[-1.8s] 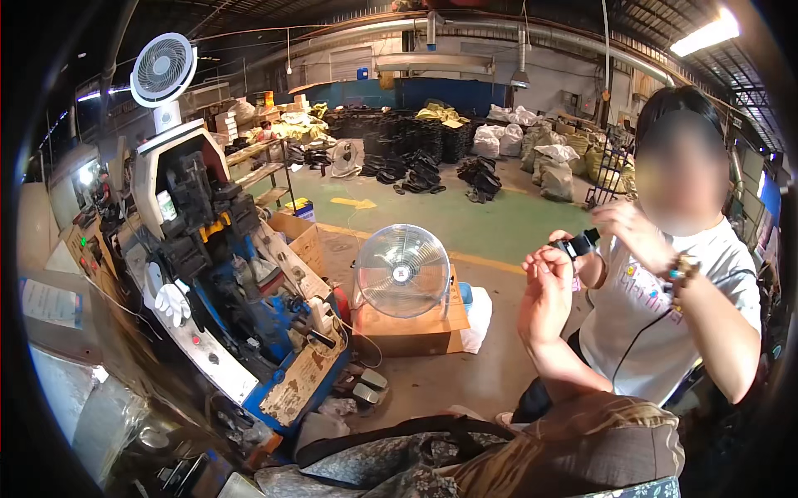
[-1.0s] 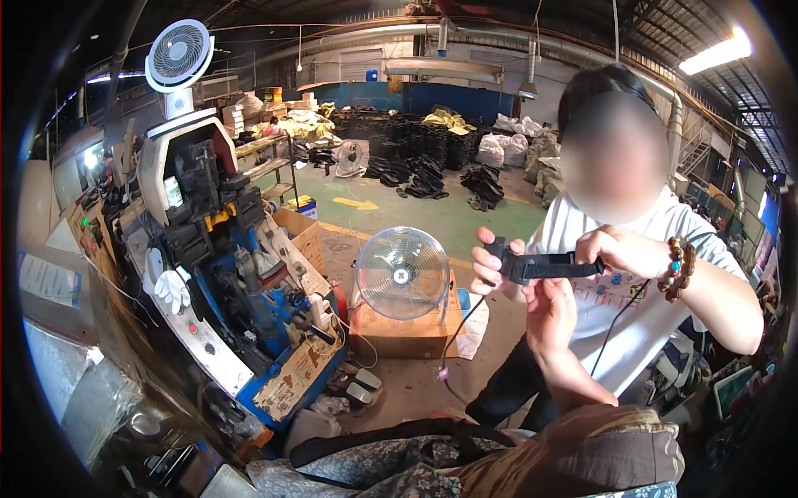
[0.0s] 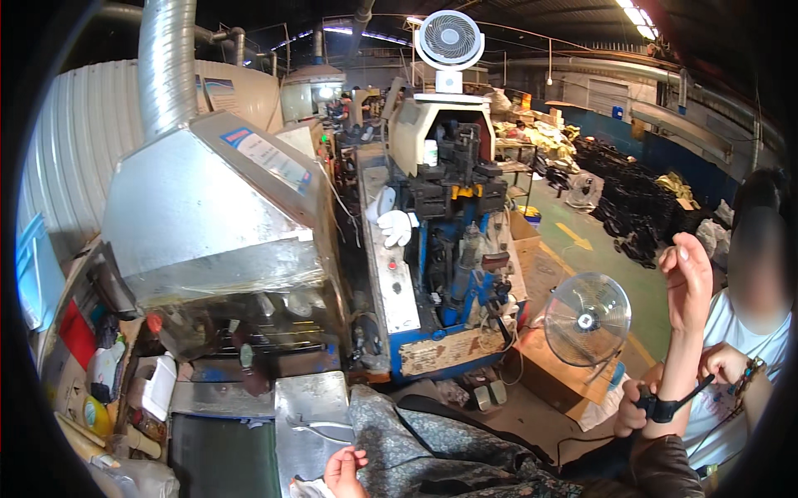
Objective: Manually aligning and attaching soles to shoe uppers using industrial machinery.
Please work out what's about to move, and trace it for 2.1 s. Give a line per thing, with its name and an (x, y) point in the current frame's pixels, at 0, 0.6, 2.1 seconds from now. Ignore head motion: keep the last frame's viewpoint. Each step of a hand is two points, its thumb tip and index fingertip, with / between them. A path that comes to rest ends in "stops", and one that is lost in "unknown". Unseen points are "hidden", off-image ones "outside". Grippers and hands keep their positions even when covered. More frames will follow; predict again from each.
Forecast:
left hand: (346, 457)/(356, 452) (327, 479)/(332, 472) (330, 472)/(335, 467)
right hand: (683, 251)/(676, 237) (604, 265)/(605, 247) (728, 382)/(726, 378)

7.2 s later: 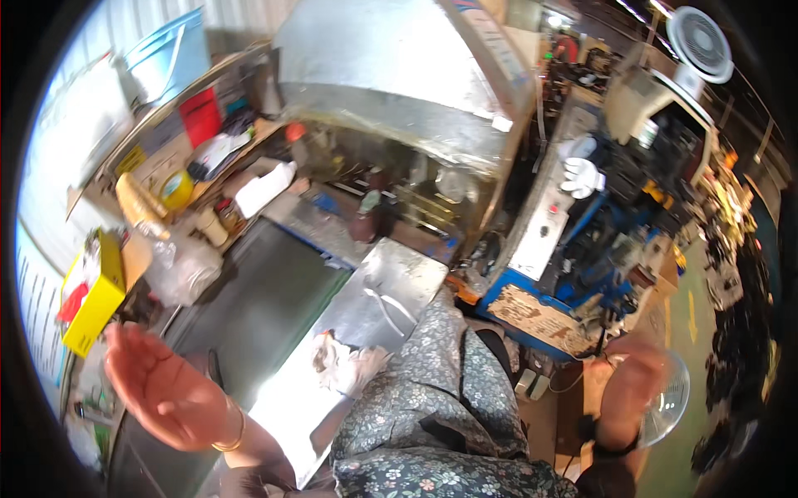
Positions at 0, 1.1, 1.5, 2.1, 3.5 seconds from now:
brown leather boot on a last: (212, 369) (212, 369) (213, 372) (278, 346) (325, 348)
left hand: (138, 426)/(109, 372) (343, 381)/(334, 354) (213, 410)/(201, 412) (264, 394)/(256, 388) (134, 419)/(120, 416)
right hand: (627, 377)/(624, 361) (515, 337)/(517, 323) (531, 345)/(536, 337) (539, 347)/(541, 341) (532, 348)/(533, 344)

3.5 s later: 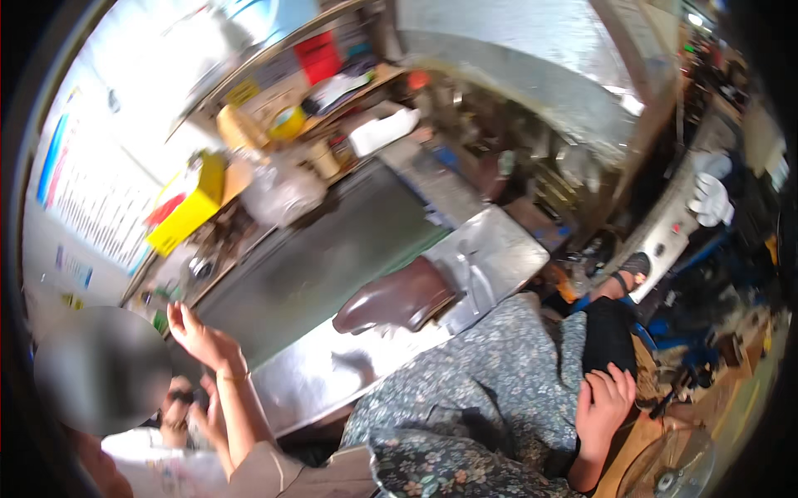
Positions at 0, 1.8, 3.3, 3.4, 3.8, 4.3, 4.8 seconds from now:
brown leather boot on a last: (395, 299) (395, 299) (479, 366) (487, 368) (495, 376) (491, 362) (468, 368)
left hand: (183, 310)/(172, 305) (229, 314)/(254, 308) (392, 334)/(405, 309) (399, 339)/(413, 311) (469, 384)/(488, 322) (504, 377)/(518, 322) (495, 339)/(512, 304)
right hand: (590, 384)/(593, 379) (598, 392)/(598, 390) (525, 444)/(582, 360) (524, 451)/(586, 367) (516, 400)/(541, 356) (506, 358)/(518, 332) (490, 372)/(520, 347)

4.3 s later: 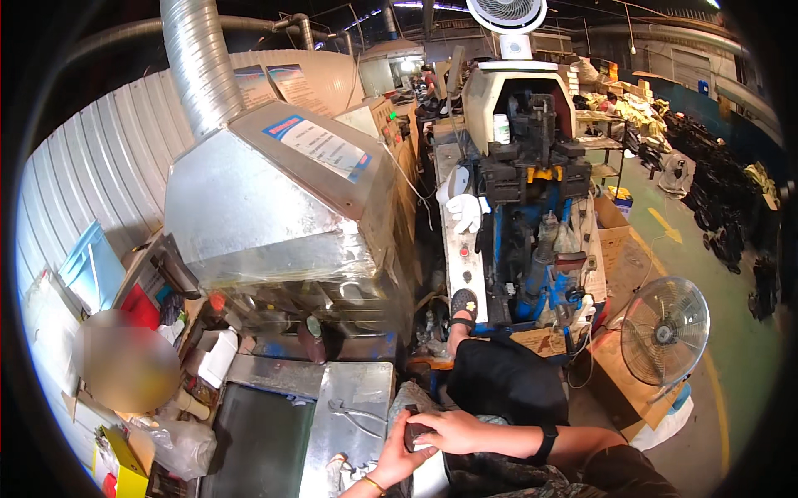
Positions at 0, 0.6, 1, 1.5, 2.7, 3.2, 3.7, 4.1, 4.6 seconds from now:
brown leather boot on a last: (424, 451) (416, 467) (445, 472) (448, 468) (425, 465) (425, 465) (468, 452) (419, 386) (355, 340)
left hand: (435, 449)/(408, 414) (402, 436)/(391, 408) (403, 435)/(394, 426) (400, 432)/(403, 423) (398, 420)/(401, 410) (400, 419)/(403, 408) (422, 455)/(420, 433) (370, 465)/(355, 453) (371, 469)/(358, 457)
right hand: (419, 439)/(410, 419) (424, 456)/(427, 425) (436, 424)/(424, 433) (444, 456)/(437, 437) (400, 407)/(388, 410) (408, 420)/(398, 411) (472, 437)/(458, 436) (440, 368)/(430, 363) (340, 374)/(337, 364)

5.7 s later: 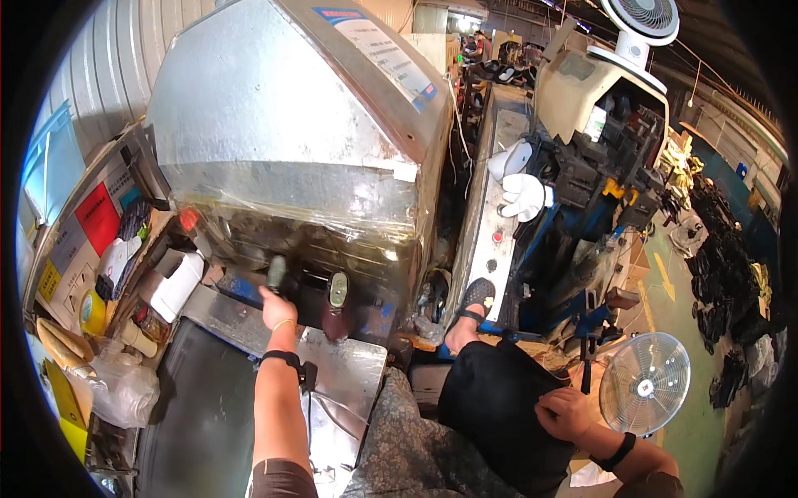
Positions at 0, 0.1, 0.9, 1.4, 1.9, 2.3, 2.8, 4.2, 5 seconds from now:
brown leather boot on a last: (337, 309) (337, 309) (328, 297) (325, 303) (325, 303) (311, 282) (303, 291) stops
brown leather boot on a last: (277, 279) (260, 279) (308, 285) (299, 285) (265, 286) (273, 289) stops
metal lasting pliers: (337, 410) (337, 410) (337, 410) (337, 410) (337, 410) (337, 410) (337, 410) (290, 432) (259, 388)
left hand: (288, 303)/(267, 286) (275, 298)/(252, 287) (323, 314)/(299, 288) (300, 314)/(291, 278) (270, 295)/(258, 280) (318, 307)/(312, 275) (301, 319)/(290, 304) (292, 431)/(295, 419) (262, 407)/(256, 390)

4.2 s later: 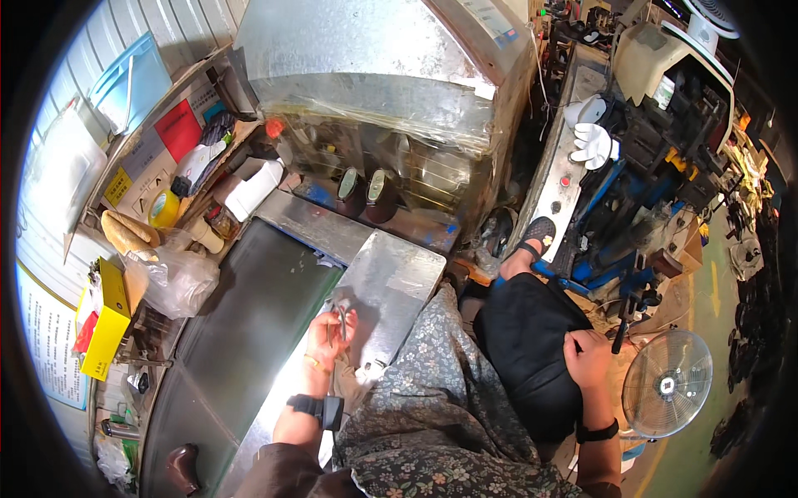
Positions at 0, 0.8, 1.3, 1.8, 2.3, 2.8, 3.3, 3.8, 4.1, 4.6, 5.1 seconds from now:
metal lasting pliers: (337, 317) (318, 275) (304, 264) (311, 267) (301, 270) (301, 269) (309, 264) (337, 300) (369, 308) stops
left hand: (338, 320)/(344, 309) (316, 296)/(314, 280) (297, 279)/(296, 276) (299, 280)/(299, 277) (285, 282)/(286, 279) (286, 280)/(286, 277) (299, 273)/(297, 272) (335, 324)/(320, 301) (357, 357)/(344, 334) (355, 375)/(347, 356) (356, 368)/(347, 352)

